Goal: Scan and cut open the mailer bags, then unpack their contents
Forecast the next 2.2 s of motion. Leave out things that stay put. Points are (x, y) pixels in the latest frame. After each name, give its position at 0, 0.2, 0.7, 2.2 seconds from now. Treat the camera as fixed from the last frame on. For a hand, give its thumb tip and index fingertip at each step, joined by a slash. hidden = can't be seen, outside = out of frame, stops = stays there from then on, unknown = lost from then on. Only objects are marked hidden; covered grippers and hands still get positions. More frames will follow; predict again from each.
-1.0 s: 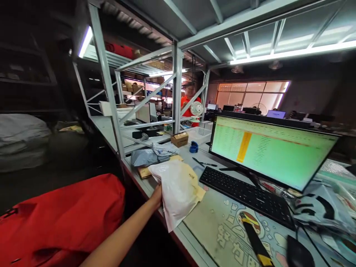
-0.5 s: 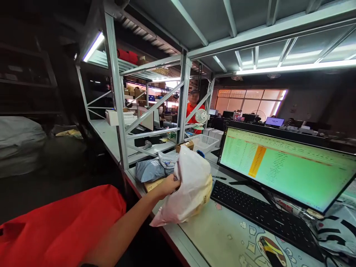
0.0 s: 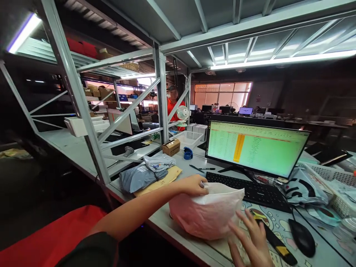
white translucent bag with yellow contents: (207, 211) (200, 215) (207, 217) (223, 224)
left hand: (207, 194)/(207, 191) (206, 194)/(204, 186) (189, 195)/(189, 196) (191, 205)/(188, 207)
right hand: (232, 236)/(230, 219) (226, 195)/(227, 179) (233, 200)/(231, 201) (260, 212)/(256, 209)

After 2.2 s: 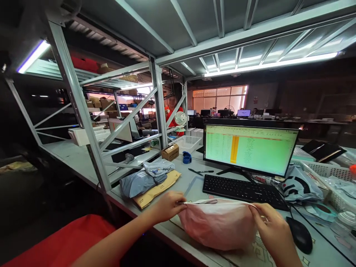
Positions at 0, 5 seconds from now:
white translucent bag with yellow contents: (218, 224) (181, 210)
left hand: (188, 207)/(185, 209) (207, 218)/(208, 214)
right hand: (252, 209)/(250, 207) (337, 251)/(343, 254)

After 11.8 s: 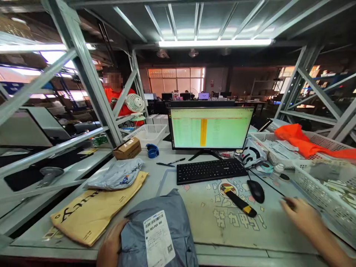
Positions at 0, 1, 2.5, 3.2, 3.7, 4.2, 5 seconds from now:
gray mailer bag with white labels: (159, 234) hidden (183, 219) (177, 221) (176, 228) (180, 248) (185, 237)
black and yellow utility knife: (239, 202) (232, 200) (211, 212) (255, 195) (243, 214) stops
right hand: (279, 199)/(277, 202) (238, 206)/(235, 197) (220, 221)/(213, 205) (255, 198)/(251, 189) (201, 215)/(196, 202) (187, 210)/(183, 216) (197, 229)/(191, 216)

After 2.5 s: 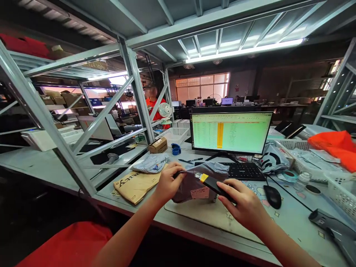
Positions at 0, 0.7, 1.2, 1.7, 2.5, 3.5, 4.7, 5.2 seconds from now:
gray mailer bag with white labels: (195, 187) (191, 190) (190, 198) (192, 209) (196, 202) (192, 198) (212, 215) (212, 215)
black and yellow utility knife: (214, 185) (267, 195) (252, 209) stops
gray handheld barcode scanner: (334, 229) (334, 229) (334, 229) (334, 229) (334, 229) hidden (353, 248) (283, 230)
yellow and white frosted package with barcode: hidden hidden hidden hidden hidden (269, 186) (223, 178) (218, 176)
left hand: (185, 171)/(186, 173) (177, 174)/(175, 181) (183, 185)/(188, 176) (189, 188)/(194, 182) (199, 170)/(198, 176) (173, 191)/(172, 196) (222, 187)/(222, 185) (225, 192)/(222, 187)
right hand: (222, 195)/(217, 183) (267, 197)/(265, 191) (210, 194)/(206, 184) (199, 187)/(195, 190) (205, 199)/(201, 190) (330, 196)/(315, 192) (330, 244)/(341, 250) (273, 239)/(274, 238)

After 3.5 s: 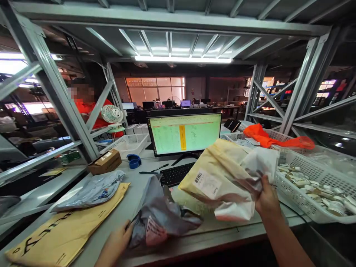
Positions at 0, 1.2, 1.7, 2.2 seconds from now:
gray mailer bag with white labels: (161, 217) (184, 231) stops
gray handheld barcode scanner: hidden (273, 202) (239, 209) hidden
yellow and white frosted package with barcode: (228, 178) (191, 183) (186, 181) (217, 212)
left hand: (134, 219)/(133, 226) (191, 193)/(191, 189) (194, 196)/(191, 192) (195, 217)/(203, 205)
right hand: (263, 174)/(255, 173) (266, 207)/(272, 208) (237, 224)/(237, 222) unknown

